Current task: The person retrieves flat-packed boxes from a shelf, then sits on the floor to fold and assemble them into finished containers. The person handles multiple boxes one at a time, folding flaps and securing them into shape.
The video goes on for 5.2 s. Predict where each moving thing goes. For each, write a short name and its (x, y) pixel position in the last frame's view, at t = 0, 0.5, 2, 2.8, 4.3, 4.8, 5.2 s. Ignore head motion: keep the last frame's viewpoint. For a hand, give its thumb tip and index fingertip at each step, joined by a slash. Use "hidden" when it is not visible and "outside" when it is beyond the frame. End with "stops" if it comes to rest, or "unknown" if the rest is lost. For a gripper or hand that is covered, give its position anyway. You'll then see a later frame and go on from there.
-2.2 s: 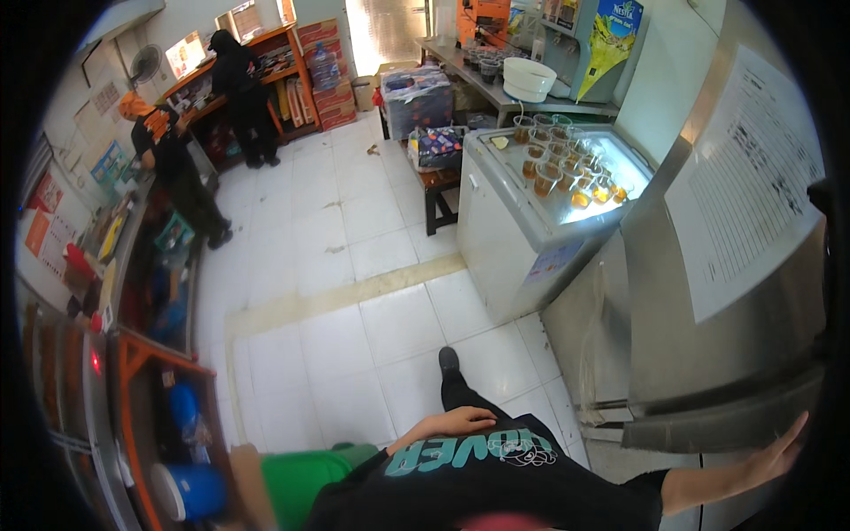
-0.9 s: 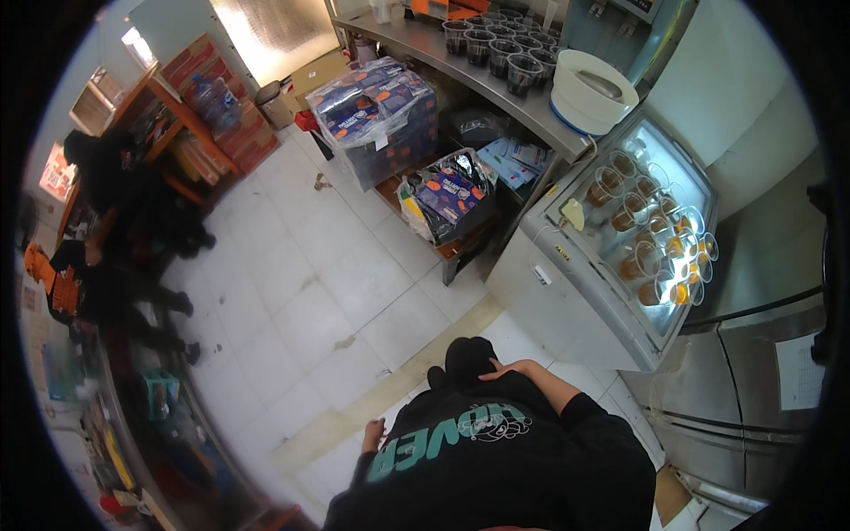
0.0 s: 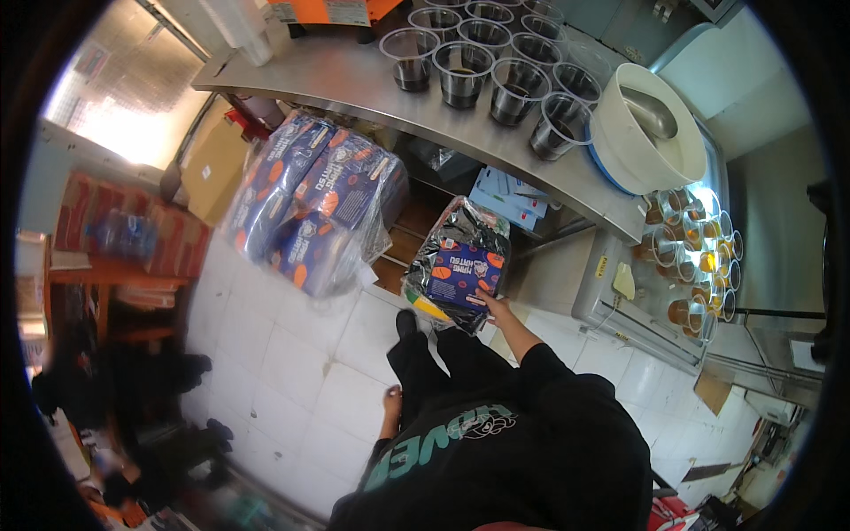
plastic-wrapped pack of yellow, green and orange flat boxes: (438, 295) (438, 295) (461, 264) (456, 277) (441, 168) stops
left hand: (395, 381)/(393, 382) (427, 382)/(405, 367) (419, 274)/(410, 271) (402, 309)/(414, 319) (440, 376)/(449, 370) (336, 385)/(343, 374) (406, 420)/(407, 427)
right hand: (476, 288)/(498, 294) (491, 291)/(501, 284) (491, 267)/(498, 272) (507, 271)/(499, 277) (516, 347)/(510, 367) (381, 321)/(399, 332) (380, 340)/(378, 341)

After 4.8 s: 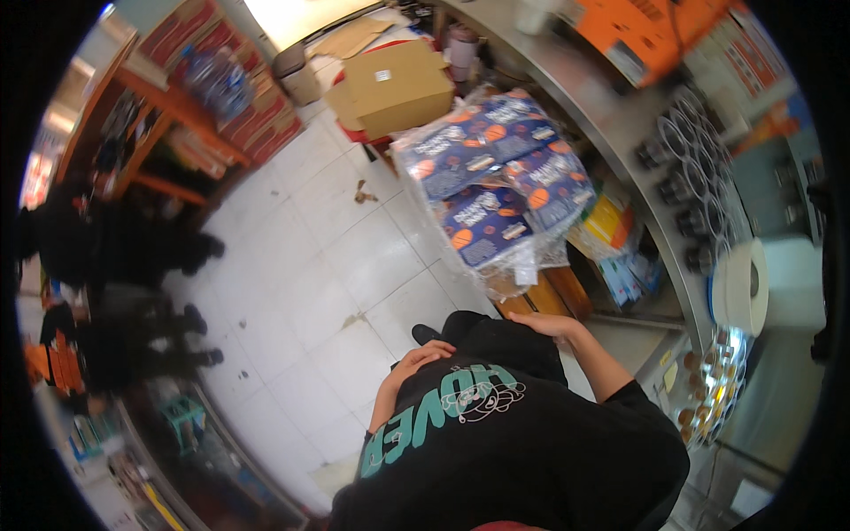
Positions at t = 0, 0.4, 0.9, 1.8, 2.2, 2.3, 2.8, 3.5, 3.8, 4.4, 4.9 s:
left hand: (441, 359)/(451, 352) (444, 413)/(439, 419) (498, 405)/(496, 408) (447, 370)/(445, 384) (461, 376)/(452, 386) (473, 366)/(462, 371) (527, 329)/(518, 318) (519, 335)/(514, 327) (521, 329)/(519, 321) (444, 344)/(426, 350) (429, 341)/(415, 350)
right hand: (510, 320)/(507, 335) (481, 333)/(471, 331) (491, 333)/(492, 334) (490, 327)/(499, 304) (501, 316)/(503, 289) (500, 312)/(499, 286) (493, 285)/(501, 271) (521, 258)/(511, 252) (530, 248)/(528, 243) (571, 225)/(574, 219) (603, 171)/(605, 166)

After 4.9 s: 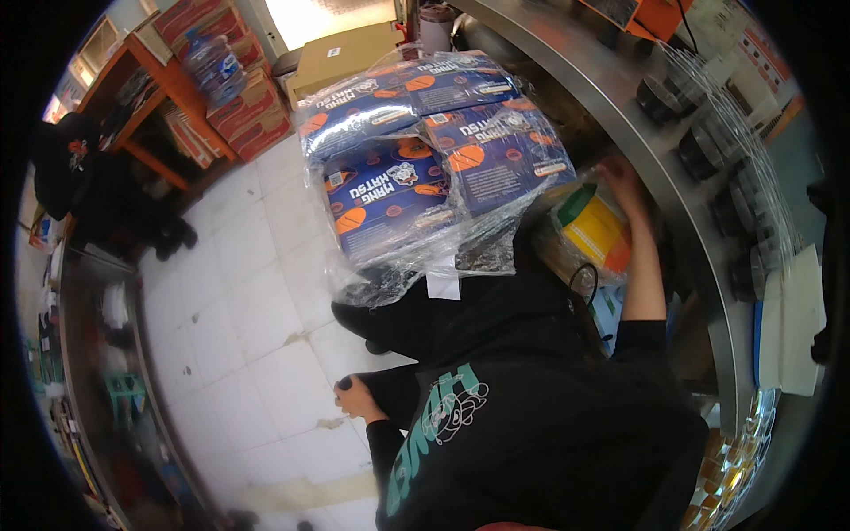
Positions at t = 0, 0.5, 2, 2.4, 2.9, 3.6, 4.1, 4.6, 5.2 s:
left hand: (354, 376)/(337, 384) (348, 385)/(338, 391) (337, 393)/(333, 404) (331, 398)/(325, 406) (332, 405)/(327, 412) (339, 401)/(336, 409) stops
right hand: (598, 168)/(601, 162) (549, 233)/(560, 229) (551, 221)/(577, 183) (519, 215)/(567, 156) (522, 213)/(563, 154) (576, 248)/(578, 235) (573, 251)/(574, 213) (573, 247)/(571, 208) (578, 236)/(577, 202)

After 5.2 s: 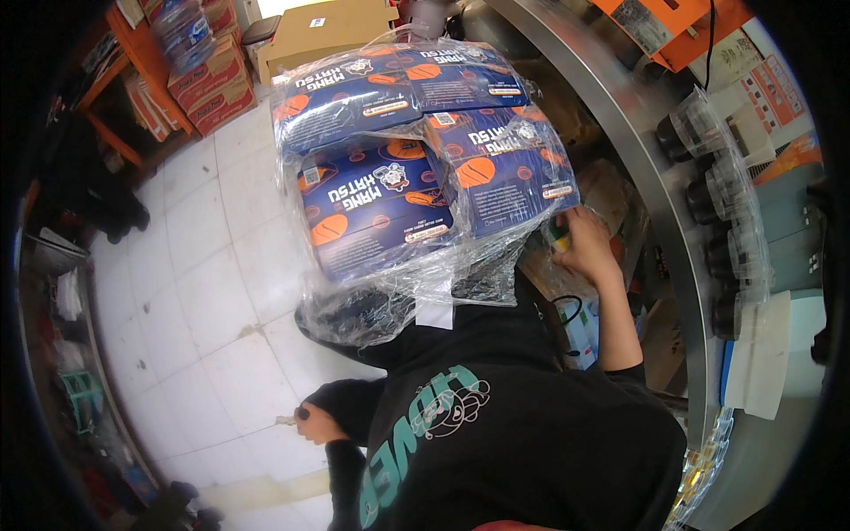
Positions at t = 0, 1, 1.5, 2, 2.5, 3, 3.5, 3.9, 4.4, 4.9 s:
stack of flat box blanks, colorful outside and white inside: hidden (580, 233) (639, 305) (377, 525) outside (371, 422) (353, 389) (370, 425) (378, 396) (361, 400)
left hand: (304, 403)/(299, 409) (305, 399)/(298, 405) (304, 391)/(298, 399) (306, 395)/(298, 408) (314, 466)/(306, 451) (379, 486)/(366, 468) (357, 456)/(352, 433) (375, 481)/(367, 458) (395, 459)/(389, 441) (374, 465)/(370, 451)
right hand: (563, 252)/(566, 218) (606, 245)/(607, 220) (705, 341)/(705, 293) outside outside (322, 382)/(313, 377) (318, 331)/(318, 324) (342, 379)/(323, 362) (349, 329)/(347, 329) (325, 334)/(330, 337)

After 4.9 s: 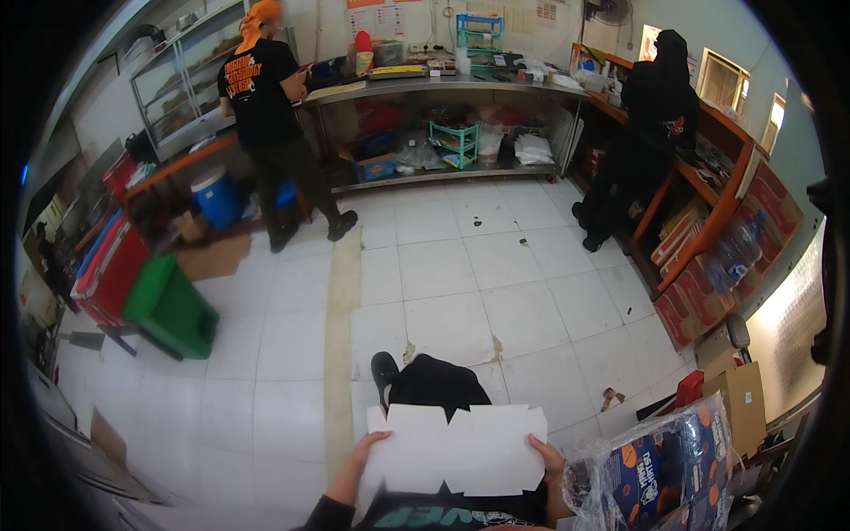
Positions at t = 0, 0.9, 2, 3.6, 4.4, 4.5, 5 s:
stack of flat box blanks, colorful outside and white inside: (456, 449) (463, 452) (473, 411) (443, 404) (458, 410) (471, 408) (479, 407)
left hand: (385, 433)/(394, 434) (437, 448)/(453, 435) (403, 412)/(408, 408) (477, 439)/(483, 408) (472, 437)/(473, 403) (476, 440)/(476, 406) (457, 432)/(465, 403)
right hand: (527, 437)/(515, 437) (490, 402)/(487, 397) (548, 404)/(536, 384) (438, 398)/(472, 351) (503, 372)/(511, 355) (526, 377)/(536, 365) (546, 381)/(547, 379)

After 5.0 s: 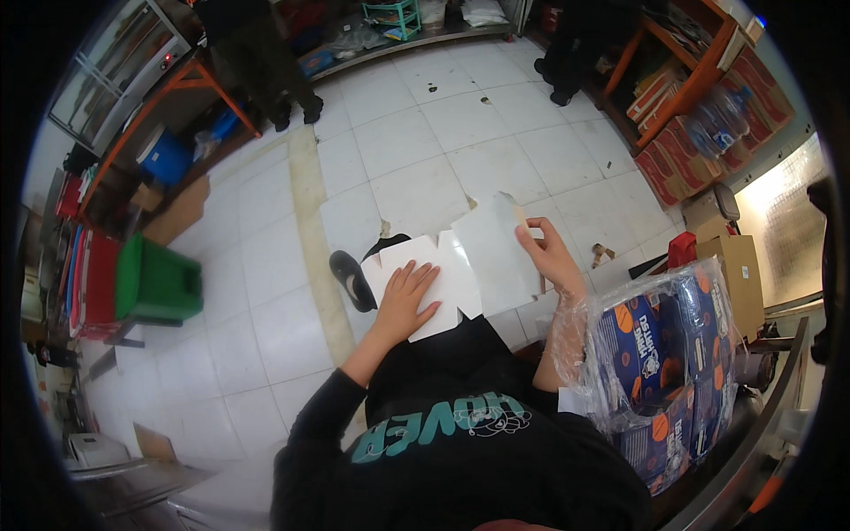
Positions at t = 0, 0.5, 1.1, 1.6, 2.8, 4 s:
stack of flat box blanks, colorful outside and white inside: (452, 272) (424, 290) (411, 274) (448, 279) (419, 290) (429, 325)
left hand: (436, 303)/(437, 270) (438, 308)/(435, 277) (440, 297)/(435, 263) (417, 295)/(402, 266) (395, 236)/(385, 217) (416, 295)/(404, 263)
right hand: (519, 234)/(521, 233) (417, 257)/(425, 222) (362, 264)/(389, 224) (515, 237)/(511, 248) (428, 237)/(437, 192) (416, 284)/(423, 269)

